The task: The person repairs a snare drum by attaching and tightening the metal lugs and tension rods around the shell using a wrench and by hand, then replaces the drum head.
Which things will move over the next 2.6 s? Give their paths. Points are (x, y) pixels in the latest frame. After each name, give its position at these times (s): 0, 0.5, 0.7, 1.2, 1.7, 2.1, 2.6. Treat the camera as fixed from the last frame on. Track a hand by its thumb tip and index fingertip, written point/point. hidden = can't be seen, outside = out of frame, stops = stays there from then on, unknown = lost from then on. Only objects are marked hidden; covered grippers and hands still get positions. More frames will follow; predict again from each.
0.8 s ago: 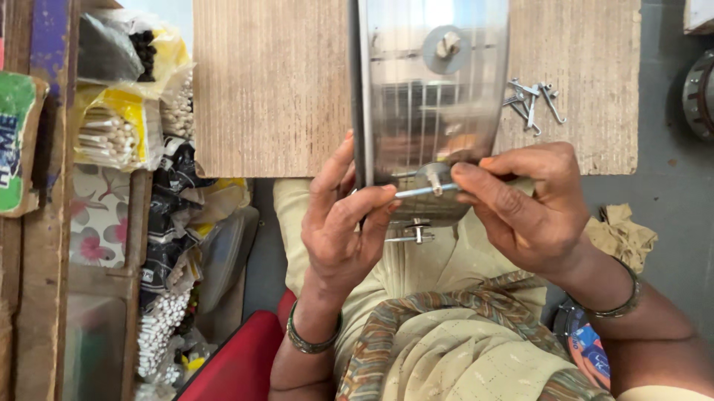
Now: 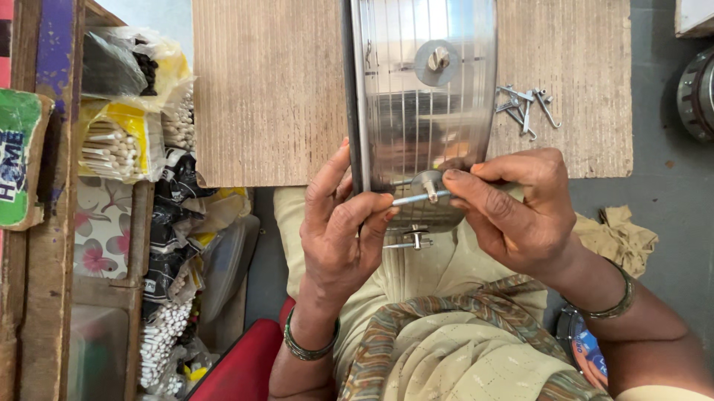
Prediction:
steel snare drum: (422, 106) (434, 104) (434, 107) (433, 127) (423, 135) (474, 129) (437, 121)
hooked metal tension rod: (415, 198) (423, 197) (422, 198) (414, 202) (405, 209) (403, 222) hidden
left hand: (394, 203)/(384, 195) (410, 211)/(384, 192) (401, 215)/(382, 200) (384, 208)/(369, 198) (373, 214)/(357, 207) (416, 233)/(365, 214) (421, 227)/(401, 205)
right hand: (455, 194)/(450, 183) (474, 185)/(472, 191) (478, 183)/(470, 190) (469, 198)/(481, 185) (464, 228)/(483, 211) (431, 237)/(443, 224) (421, 219)/(409, 214)

